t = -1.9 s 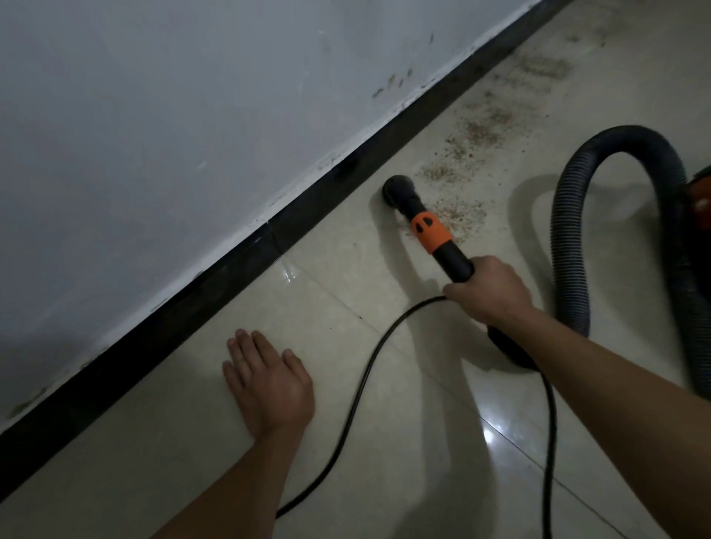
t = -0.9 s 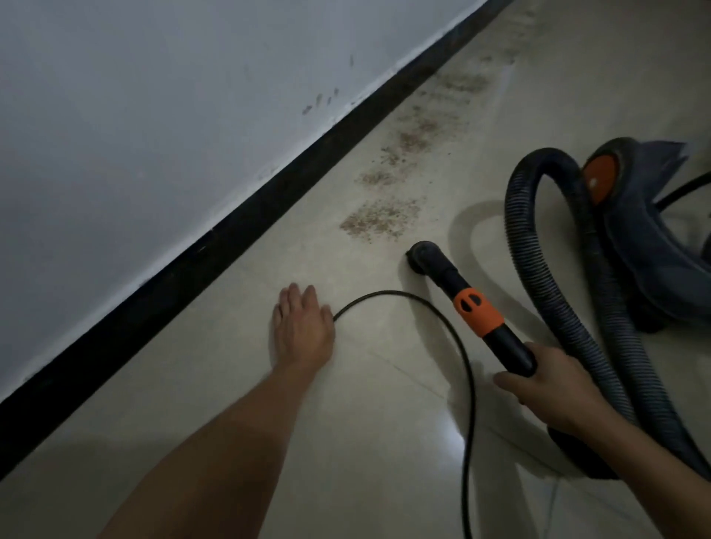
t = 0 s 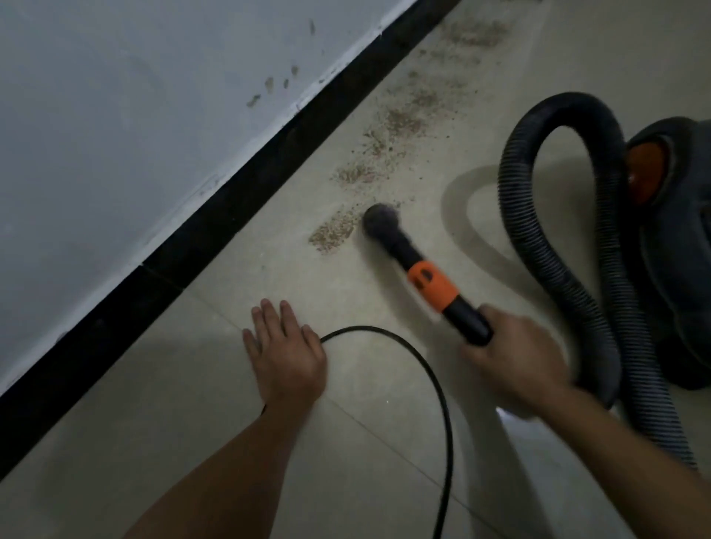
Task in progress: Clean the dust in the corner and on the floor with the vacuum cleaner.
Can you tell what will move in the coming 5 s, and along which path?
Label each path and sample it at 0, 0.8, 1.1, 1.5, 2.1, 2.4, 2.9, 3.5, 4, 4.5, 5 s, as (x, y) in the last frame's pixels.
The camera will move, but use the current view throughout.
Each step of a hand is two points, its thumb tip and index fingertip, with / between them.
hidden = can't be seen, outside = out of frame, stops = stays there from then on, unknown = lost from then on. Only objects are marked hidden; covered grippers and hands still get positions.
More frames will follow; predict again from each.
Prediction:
black vacuum hose wand with orange collar and brush nozzle: (433, 287) (385, 277) (364, 275) (351, 190) (520, 224) (527, 306) (491, 299) (468, 220) (431, 163) (376, 128) (381, 151)
left hand: (303, 330)/(279, 310) (302, 330)/(279, 309) (302, 330)/(280, 310) (301, 329)/(279, 310) (301, 331)/(279, 311) (303, 332)/(279, 310) (299, 400)/(266, 348) (291, 331)/(270, 310) stops
right hand: (462, 342)/(476, 333) (419, 332)/(431, 323) (400, 323)/(413, 312) (367, 246)/(378, 237) (508, 297)/(513, 297) (523, 398)/(533, 401) (482, 380)/(490, 385) (452, 279)/(459, 279) (415, 221)/(421, 217) (373, 183)/(380, 180) (380, 209)/(385, 206)

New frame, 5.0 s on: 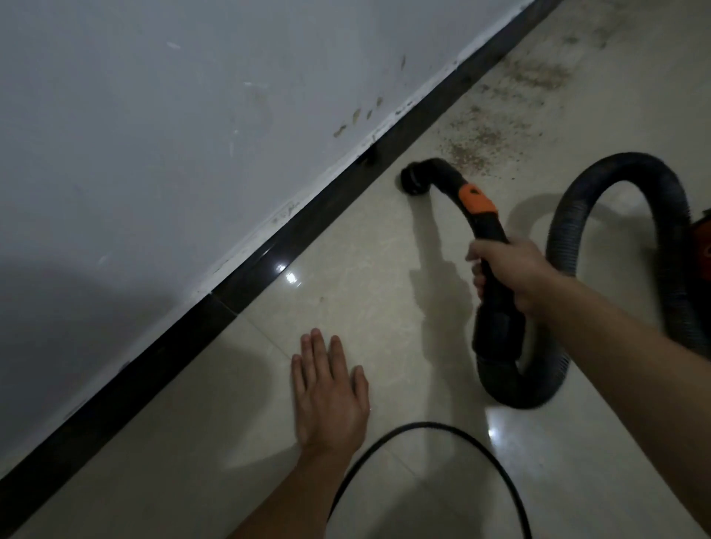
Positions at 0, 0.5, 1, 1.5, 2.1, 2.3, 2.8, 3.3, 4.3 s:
black vacuum hose wand with orange collar and brush nozzle: (477, 201) (571, 287) outside outside hidden hidden hidden hidden hidden
grey and steel vacuum canister with orange knobs and wheels: (703, 256) (703, 256) (703, 256) (703, 256) (703, 256) (703, 256) (703, 256) outside outside
left hand: (355, 368)/(329, 345) (352, 369)/(326, 344) (353, 377)/(325, 350) outside unknown
right hand: (465, 259)/(473, 258) (567, 360)/(577, 361) outside outside unknown

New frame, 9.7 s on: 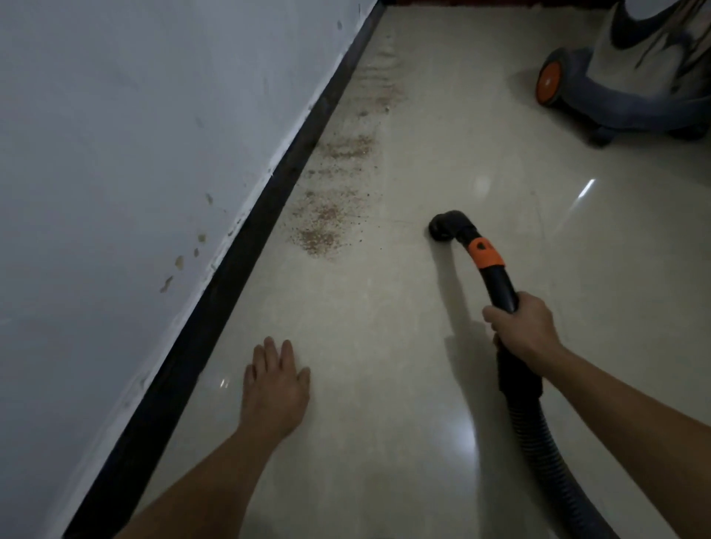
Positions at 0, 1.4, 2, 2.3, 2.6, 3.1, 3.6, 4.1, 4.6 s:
black vacuum hose wand with orange collar and brush nozzle: (484, 253) (454, 280) (450, 281) (437, 215) (365, 179) (341, 194) (353, 157) (362, 184) (367, 176)
left hand: (304, 365)/(283, 345) (294, 374)/(281, 354) (288, 371)/(280, 361) (313, 319)/(287, 307) (314, 318)/(292, 313) (315, 319)/(291, 315) (316, 318)/(292, 316) (329, 317)/(297, 313) (361, 329)/(322, 317)
right hand: (486, 313)/(496, 312) (467, 347)/(470, 348) (468, 347)/(473, 348) (449, 267)/(453, 266) (379, 221)/(383, 219) (368, 234)/(372, 233) (384, 191)/(389, 192) (398, 219)/(401, 218) (405, 203)/(407, 202)

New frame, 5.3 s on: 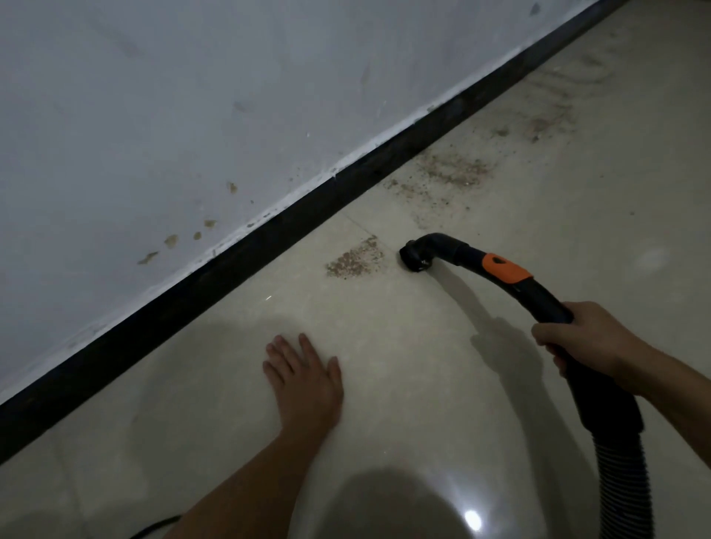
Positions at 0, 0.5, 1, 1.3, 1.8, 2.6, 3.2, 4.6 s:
black vacuum hose wand with orange collar and brush nozzle: (505, 269) (438, 216) (478, 265) (454, 263) (424, 253) (453, 297) (568, 213) (487, 166)
left hand: (331, 358)/(296, 336) (331, 360)/(301, 343) (331, 358)/(300, 339) (332, 358)/(299, 334) (331, 358)/(298, 335) (326, 359)/(300, 334) (380, 291)/(358, 271) (375, 294)/(355, 284)
right hand: (537, 343)/(547, 346) (462, 274)/(467, 276) (509, 331)/(517, 333) (489, 326)/(497, 328) (452, 312)/(460, 312) (495, 367)/(502, 364) (571, 273)/(578, 277) (519, 208)/(526, 207)

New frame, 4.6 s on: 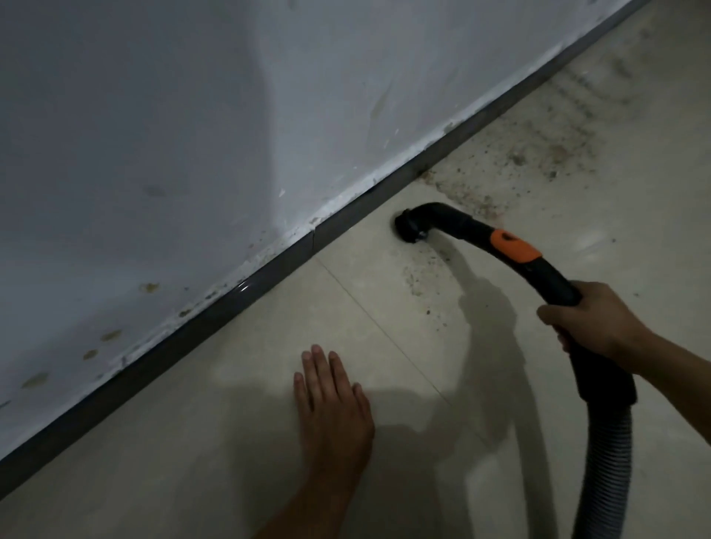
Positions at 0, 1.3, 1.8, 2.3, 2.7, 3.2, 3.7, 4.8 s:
black vacuum hose wand with orange collar and brush nozzle: (514, 247) (558, 326) (623, 334) (608, 367) (580, 356) outside (705, 358) (551, 189)
left hand: (353, 390)/(327, 362) (380, 407)/(345, 370) (383, 400)/(345, 367) (385, 402)/(350, 368) (380, 404)/(351, 370) (453, 379)/(437, 343) (477, 349)/(456, 322) (448, 273)/(420, 254)
right hand: (546, 318)/(554, 320) (590, 392)/(594, 383) (641, 407)/(648, 404) (624, 441)/(634, 440) (597, 431)/(602, 423) outside (692, 423)/(697, 421) (558, 246)/(566, 245)

